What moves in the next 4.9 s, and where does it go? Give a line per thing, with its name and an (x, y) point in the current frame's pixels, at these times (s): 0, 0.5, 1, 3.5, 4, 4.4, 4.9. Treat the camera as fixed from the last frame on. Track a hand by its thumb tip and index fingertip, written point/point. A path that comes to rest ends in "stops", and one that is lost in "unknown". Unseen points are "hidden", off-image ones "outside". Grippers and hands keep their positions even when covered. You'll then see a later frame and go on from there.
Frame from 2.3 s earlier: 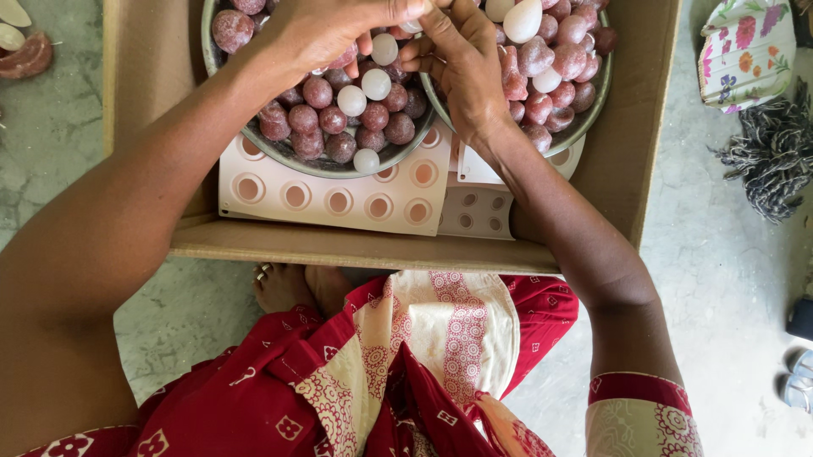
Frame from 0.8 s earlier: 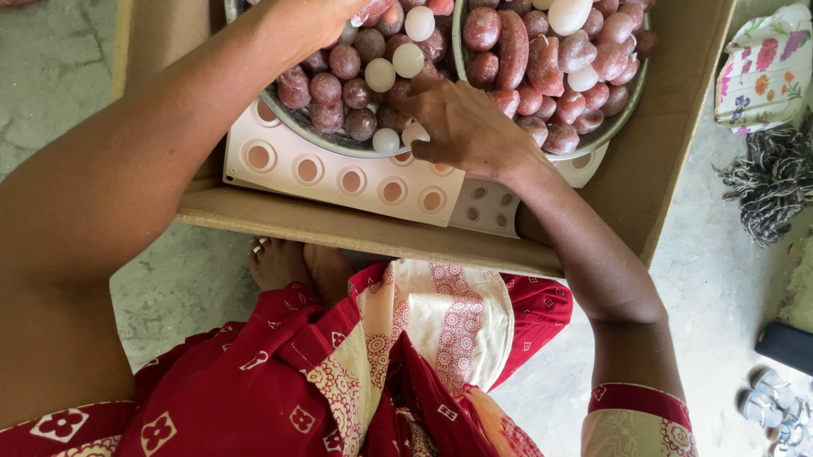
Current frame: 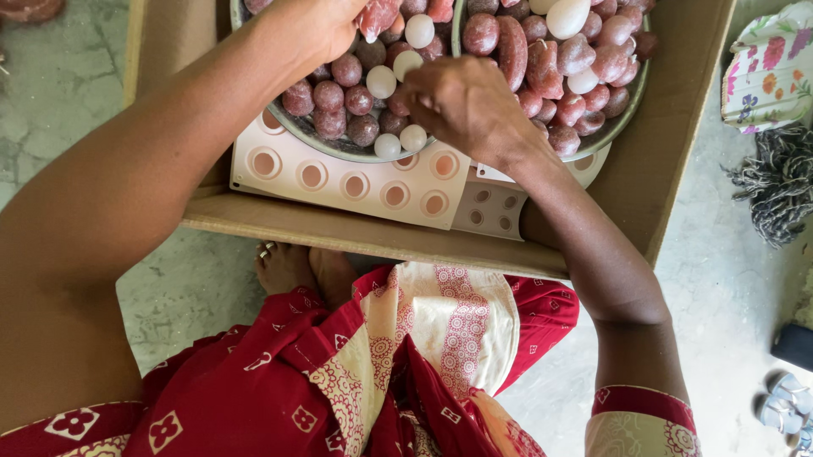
rounded red wax piece: hidden (399, 40) outside outside outside outside outside
right hand: (415, 93)/(408, 98) (409, 72)/(414, 17) (453, 16)/outside (464, 11)/outside (451, 18)/outside outside outside

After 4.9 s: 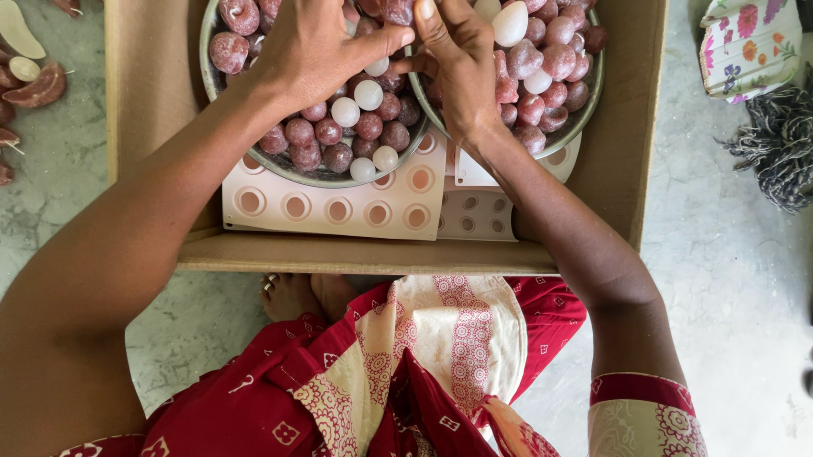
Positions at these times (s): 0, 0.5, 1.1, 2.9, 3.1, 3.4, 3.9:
rounded red wax piece: (398, 10) (385, 9) (380, 7) (413, 9) (411, 10) (398, 13) (401, 13)
left hand: (397, 38)/(376, 13) (386, 41)/outside (381, 29)/(368, 1) outside/(366, 15) unknown
right hand: (429, 6)/outside (422, 3)/(413, 3) outside (436, 23)/outside (431, 21)/outside (437, 1)/(400, 9) outside/(402, 5)

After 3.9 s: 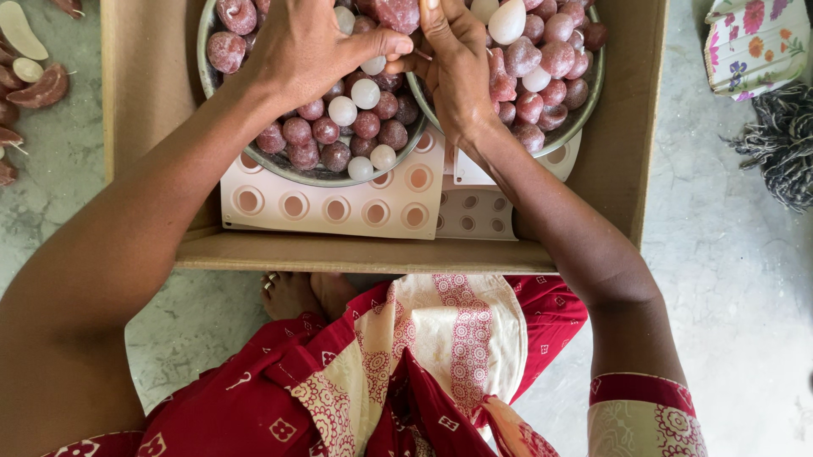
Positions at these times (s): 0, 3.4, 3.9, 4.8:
rounded red wax piece: (398, 13) hidden hidden (296, 174)
left hand: (398, 47)/(379, 20) (365, 25)/(354, 58) unknown
right hand: outside/(399, 5) (338, 200)/(305, 185) (320, 208)/(296, 184) (323, 172)/(301, 149)

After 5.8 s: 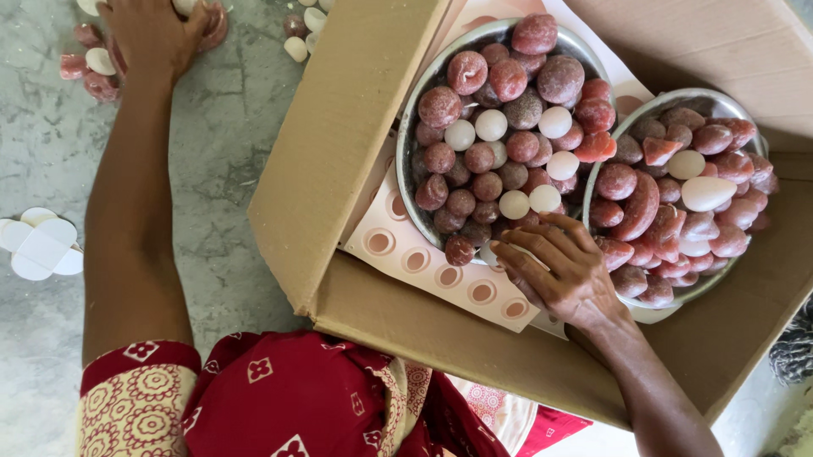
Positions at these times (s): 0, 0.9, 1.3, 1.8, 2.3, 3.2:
handful of red and white wax pieces: hidden (181, 41) (159, 33) (504, 149) (617, 184) (602, 183)
right hand: (504, 261)/(498, 241) (505, 268)/(496, 248) (510, 267)/(499, 249) (666, 252)/(652, 189) (635, 193)/(638, 152) (675, 178)/(661, 153)

